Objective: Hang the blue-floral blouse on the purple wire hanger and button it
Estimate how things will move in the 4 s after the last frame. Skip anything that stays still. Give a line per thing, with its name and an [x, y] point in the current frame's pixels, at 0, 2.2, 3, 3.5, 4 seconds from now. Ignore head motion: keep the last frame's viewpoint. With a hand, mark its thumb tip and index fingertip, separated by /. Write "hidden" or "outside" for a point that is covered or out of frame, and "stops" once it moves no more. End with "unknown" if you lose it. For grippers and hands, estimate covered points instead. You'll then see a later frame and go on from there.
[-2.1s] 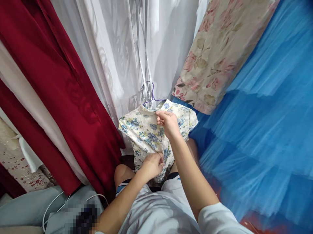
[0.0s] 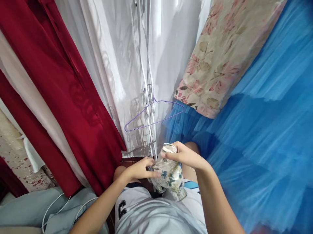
blue-floral white blouse: [169, 174] [158, 145] [135, 169] [141, 156] [144, 149]
purple wire hanger: [154, 110] [153, 106] hidden hidden [147, 106]
left hand: [163, 178]/[160, 172] [122, 121]/[123, 121] unknown

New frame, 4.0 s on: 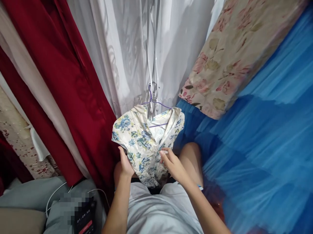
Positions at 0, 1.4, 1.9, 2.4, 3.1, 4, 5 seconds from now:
blue-floral white blouse: [146, 146] [151, 137] [148, 141] [161, 150] [171, 165] [159, 141] [153, 145]
purple wire hanger: [152, 105] [152, 105] [152, 105] [152, 105] [152, 105] [152, 105] [132, 103]
left hand: [134, 145]/[138, 141] [153, 147]/[154, 144] [131, 104]/[134, 106] [134, 133]/[135, 133] [170, 151]/[170, 149] [123, 129]/[124, 128] [126, 114]/[126, 114]
right hand: [161, 153]/[160, 151] [153, 108]/[152, 114] [150, 124]/[152, 128] [154, 143]/[156, 147] [174, 140]/[173, 143] [164, 109]/[171, 111] [169, 107]/[160, 115]

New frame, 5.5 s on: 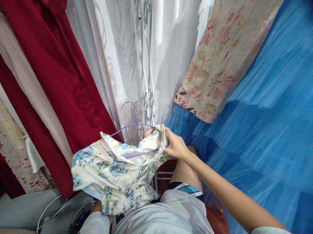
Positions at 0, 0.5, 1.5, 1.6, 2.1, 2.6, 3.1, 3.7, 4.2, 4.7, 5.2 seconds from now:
blue-floral white blouse: [122, 174] [150, 140] [152, 146] [159, 145] [156, 141] [157, 147] [156, 146] [168, 147] [164, 168] [159, 163] [150, 148]
purple wire hanger: [134, 128] [159, 103] [154, 112] stops
right hand: [160, 147]/[160, 128] [181, 124]/[185, 113] [156, 149]/[154, 156] [155, 157]/[154, 163] [161, 125]/[161, 130] [158, 119]/[157, 124] [157, 136]/[157, 142] [183, 141]/[181, 145] [163, 156]/[163, 154] [169, 136]/[170, 141] [161, 126]/[165, 131]

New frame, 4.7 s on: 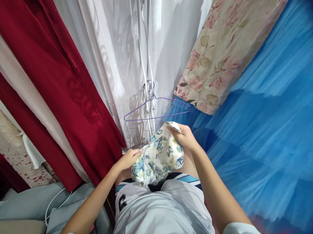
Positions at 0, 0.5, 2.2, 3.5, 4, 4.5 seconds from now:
blue-floral white blouse: [159, 156] [150, 142] [156, 141] hidden hidden [143, 144]
purple wire hanger: [156, 107] [156, 107] [152, 102] hidden hidden [144, 105]
left hand: [144, 154]/[143, 159] [119, 121]/[122, 122] [123, 115]/[124, 115] unknown
right hand: [169, 130]/[170, 134] [161, 119]/[165, 124] [187, 109]/[180, 115] [216, 184]/[178, 158] [184, 177]/[169, 170] [154, 155]/[157, 158]

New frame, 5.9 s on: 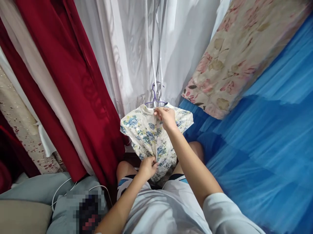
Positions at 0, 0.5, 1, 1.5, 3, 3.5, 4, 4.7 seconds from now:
blue-floral white blouse: [154, 138] [153, 145] [155, 139] [161, 165] [159, 144] [151, 136] [155, 142] [116, 166]
purple wire hanger: [155, 102] [155, 102] [155, 102] [155, 102] [155, 102] [155, 102] [155, 102] [121, 122]
left hand: [158, 165]/[157, 167] [154, 114]/[155, 114] [122, 118]/[123, 120] [163, 132]/[164, 133] [139, 132]/[138, 134] [120, 110]/[121, 111] [132, 106]/[131, 106] [146, 109]/[148, 111]
right hand: [156, 111]/[156, 116] [155, 115]/[156, 119] [153, 136]/[155, 138] [162, 148]/[162, 149] [165, 111]/[165, 117] [165, 110]/[162, 113] [185, 118]/[182, 122] [161, 157]/[158, 131]

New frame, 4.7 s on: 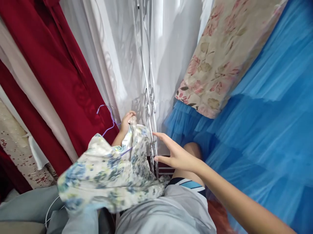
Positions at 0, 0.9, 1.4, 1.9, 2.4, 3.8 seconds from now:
blue-floral white blouse: [112, 174] [152, 139] [156, 143] [154, 142] [155, 135] [155, 142]
purple wire hanger: [114, 128] [152, 103] [155, 103] stops
left hand: [140, 113]/[142, 115] [113, 121]/[103, 114] [130, 119]/[131, 119] [127, 124]/[129, 120] [150, 143]/[147, 138] [152, 116]/[153, 110]
right hand: [156, 161]/[152, 134] [179, 126]/[177, 105] [172, 133]/[173, 132] [156, 136]/[158, 139] [158, 142]/[160, 149] [157, 114]/[159, 118]

